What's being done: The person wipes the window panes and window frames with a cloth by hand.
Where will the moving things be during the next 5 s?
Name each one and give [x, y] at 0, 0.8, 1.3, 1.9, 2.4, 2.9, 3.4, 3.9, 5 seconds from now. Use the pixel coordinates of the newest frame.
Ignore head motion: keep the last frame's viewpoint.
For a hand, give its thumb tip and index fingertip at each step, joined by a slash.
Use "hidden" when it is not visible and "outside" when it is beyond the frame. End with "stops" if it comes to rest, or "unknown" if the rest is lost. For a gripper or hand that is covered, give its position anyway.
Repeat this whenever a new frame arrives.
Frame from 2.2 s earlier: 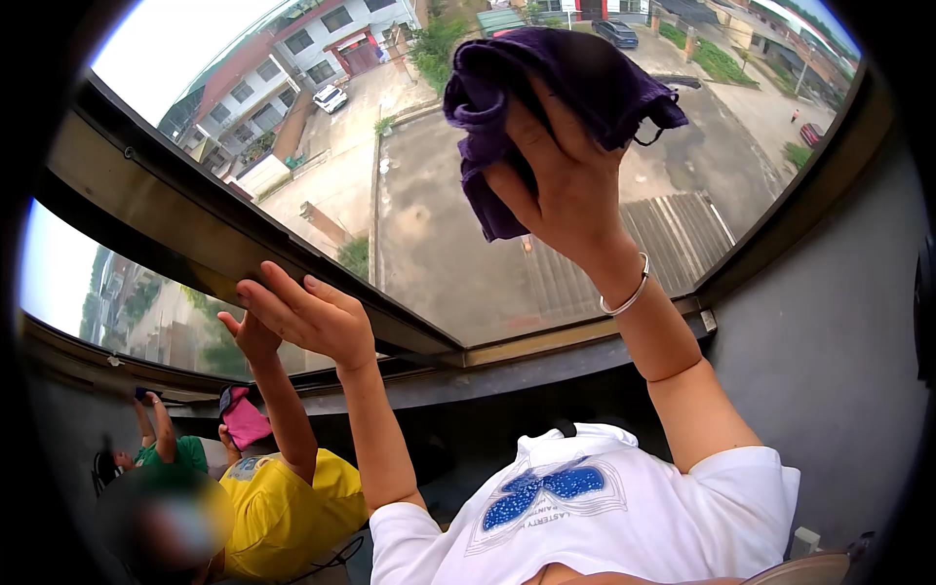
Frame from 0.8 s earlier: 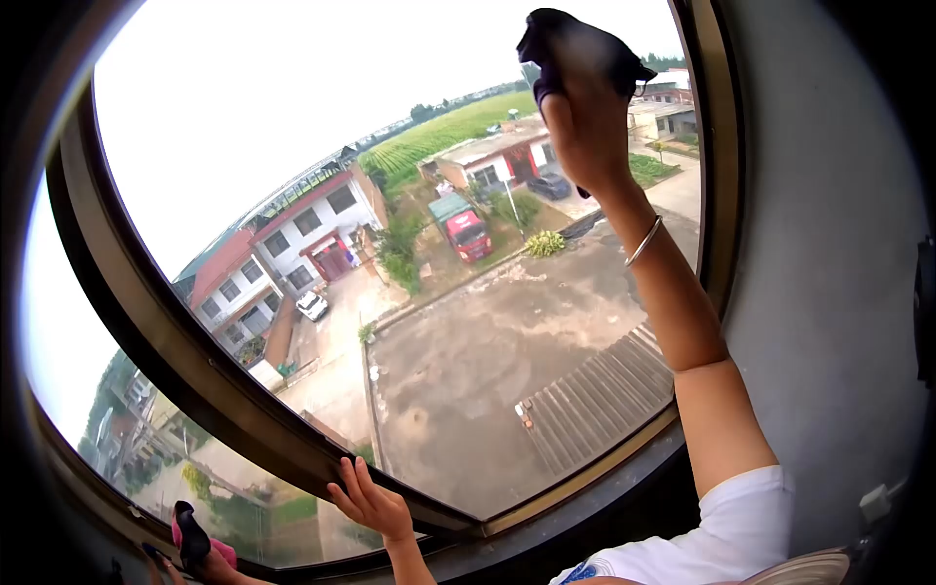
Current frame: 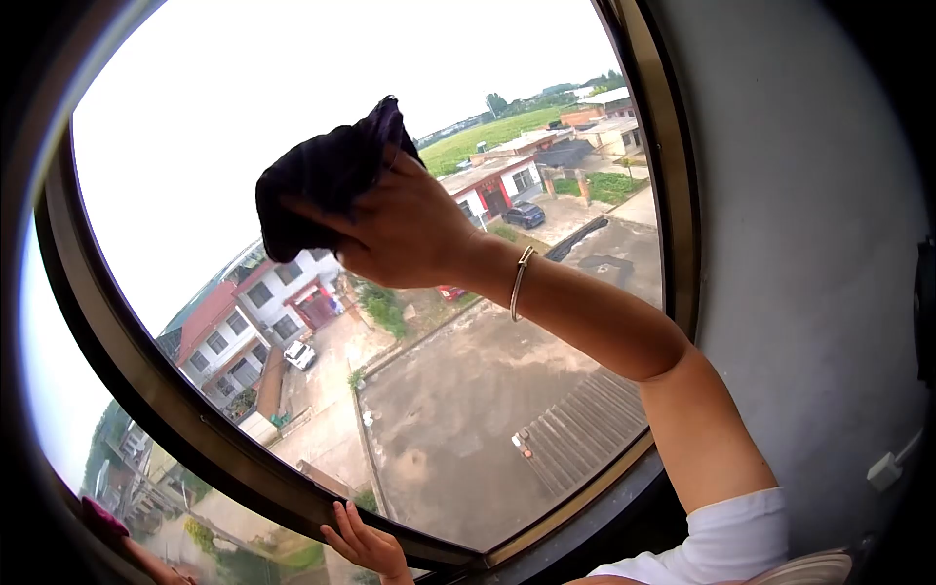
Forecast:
purple cleaning cloth: [329, 178] [216, 130] [543, 37] [620, 166] [650, 336] [622, 253] [633, 393] [648, 247] [653, 272]
left hand: [357, 526]/[347, 507] [358, 524]/[347, 508] [359, 517]/[349, 502] [359, 511]/[348, 495] stops
right hand: [343, 242]/[301, 202] [219, 167]/[198, 167] outside [605, 107]/[591, 69] [641, 349]/[645, 322] [615, 250]/[615, 221] [626, 408]/[613, 392] [639, 249]/[643, 228] [643, 279]/[646, 248]

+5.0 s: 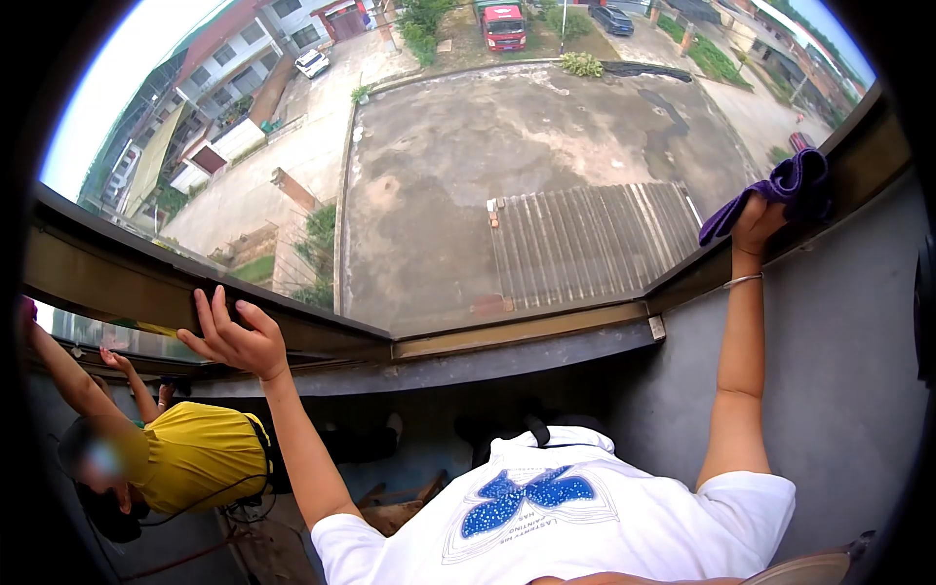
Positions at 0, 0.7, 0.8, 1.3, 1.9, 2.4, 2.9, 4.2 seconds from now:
purple cleaning cloth: [775, 190] [545, 295] [575, 291] [451, 195] [561, 202] [399, 271] [571, 204] [596, 214]
left hand: [234, 301]/[221, 287] [235, 301]/[222, 286] [236, 301]/[223, 287] [236, 310]/[226, 293] [260, 333]/[248, 315] [266, 332]/[255, 314] [245, 214]/[235, 183] [201, 295]/[164, 275]
right hand: [759, 185]/[788, 159] [547, 306]/[539, 291] [572, 306]/[565, 286] [402, 260]/[387, 226] [529, 224]/[537, 169] [402, 297]/[403, 280] [541, 216]/[585, 155] [568, 226]/[611, 168]

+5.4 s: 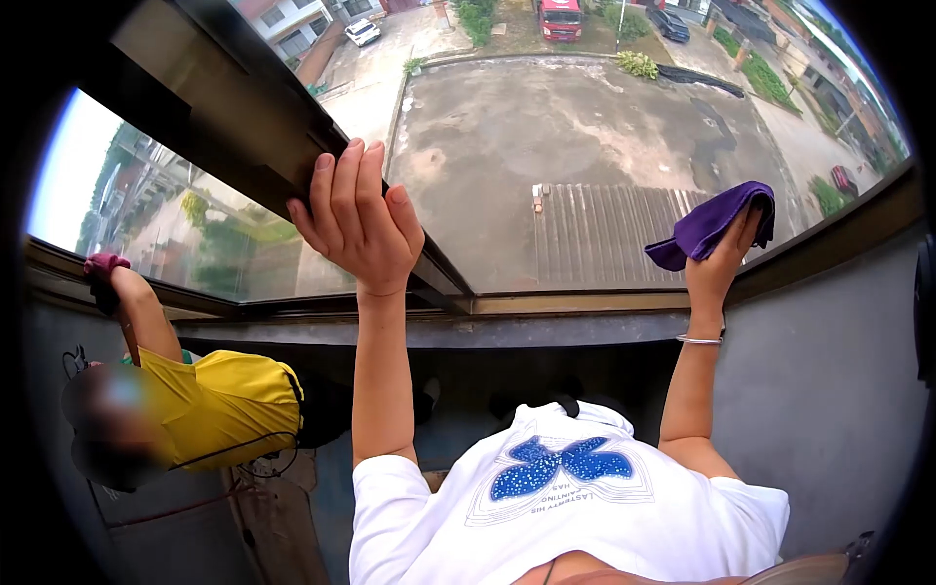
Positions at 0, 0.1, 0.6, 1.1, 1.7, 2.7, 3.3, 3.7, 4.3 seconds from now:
purple cleaning cloth: [712, 224] [711, 225] [710, 226] [612, 78] [523, 257] [455, 112] [419, 215] [424, 220] [769, 131]
left hand: [394, 182]/[381, 148] [397, 184]/[384, 151] [405, 189]/[386, 160] [397, 219]/[337, 180] [380, 204]/[320, 147] [364, 193]/[308, 146] [282, 188]/[245, 148] [290, 176]/[251, 152] [358, 149]/[312, 136]
right hand: [697, 222]/[749, 197] [697, 223]/[748, 197] [705, 216]/[748, 197] [581, 71]/outside [539, 275]/[524, 268] [467, 131]/[445, 115] [435, 232]/[414, 225] [444, 241]/[428, 232] [719, 112]/[774, 106]

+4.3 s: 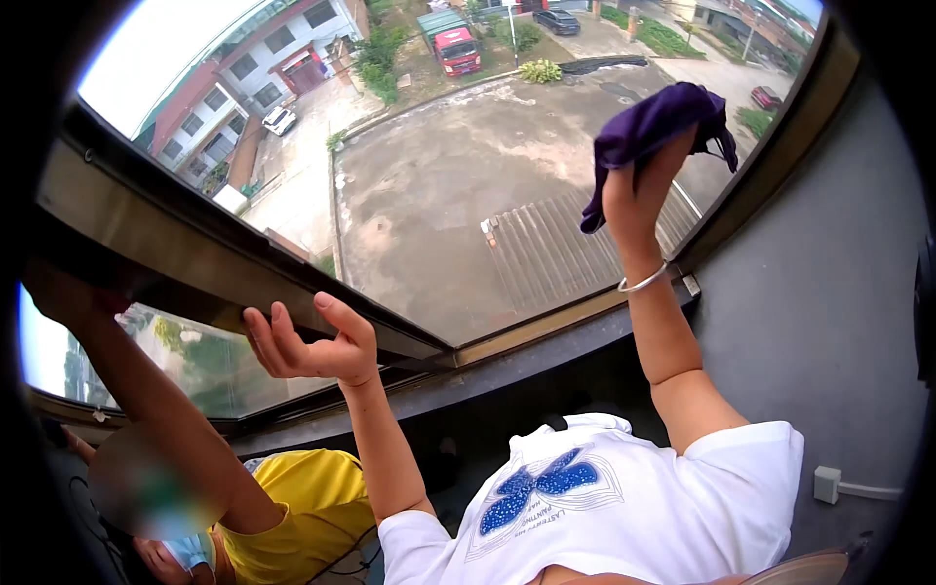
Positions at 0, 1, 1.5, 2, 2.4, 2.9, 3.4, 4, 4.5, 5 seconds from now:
purple cleaning cloth: [658, 135] [656, 249] [684, 227] [714, 202] [737, 182] [780, 115] hidden hidden hidden hidden
left hand: [313, 297]/[273, 303] [327, 280]/[277, 281] unknown
right hand: [605, 139]/[658, 104] [672, 221]/[676, 222] unknown

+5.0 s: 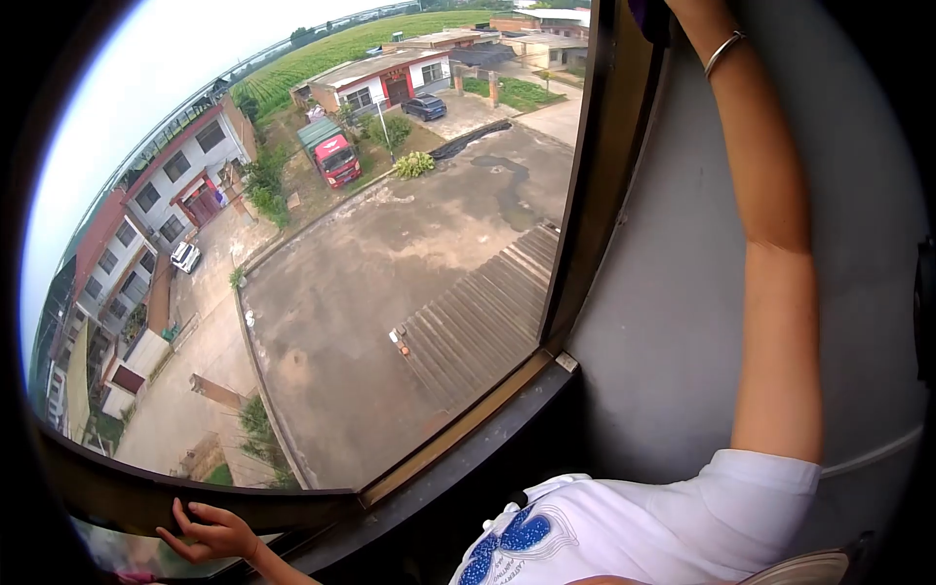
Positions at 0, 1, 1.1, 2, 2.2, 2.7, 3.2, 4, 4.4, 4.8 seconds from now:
purple cleaning cloth: [649, 18] [567, 365] [557, 390] [385, 411] [448, 308] [292, 473] [263, 360] [316, 464] [435, 417] [351, 491]
left hand: [184, 503]/[169, 500] [189, 489]/[174, 495] [190, 490]/[175, 496] [189, 490]/[174, 493] [204, 502]/[188, 493] [206, 513]/[185, 502] [209, 546]/[171, 525] [215, 516]/[180, 504] [217, 511]/[181, 495] [219, 512]/[182, 493]
right hand: outside [561, 365]/[557, 362] [563, 364]/[558, 359] [399, 431]/[380, 428] [461, 290]/[470, 256] [306, 482]/[283, 477] [228, 388]/[256, 343] [319, 486]/[291, 486] [449, 395]/[455, 391] [364, 472]/[350, 466]

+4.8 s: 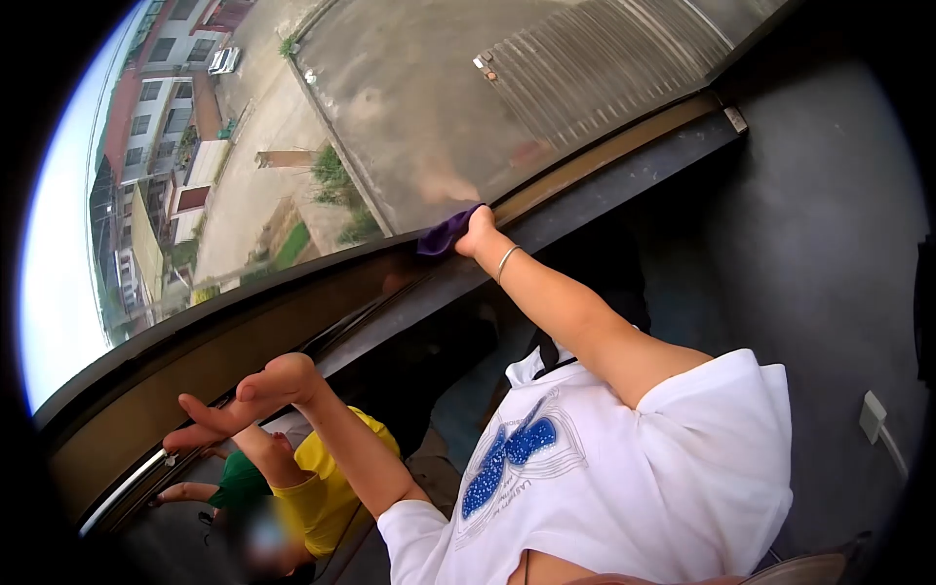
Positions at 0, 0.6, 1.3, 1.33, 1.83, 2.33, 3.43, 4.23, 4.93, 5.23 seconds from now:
purple cleaning cloth: [446, 233] [684, 95] [554, 16] [464, 75] [370, 15] hidden hidden hidden [92, 476] [231, 369]
left hand: [238, 396]/[174, 388] [230, 391]/[176, 375] [240, 386]/[190, 371] [241, 385]/[191, 371] [286, 490]/[237, 465] unknown
right hand: [466, 205]/[446, 198] [713, 74]/[697, 70] [475, 85]/[472, 17] [439, 146]/[408, 106] [329, 102]/[289, 42] unknown

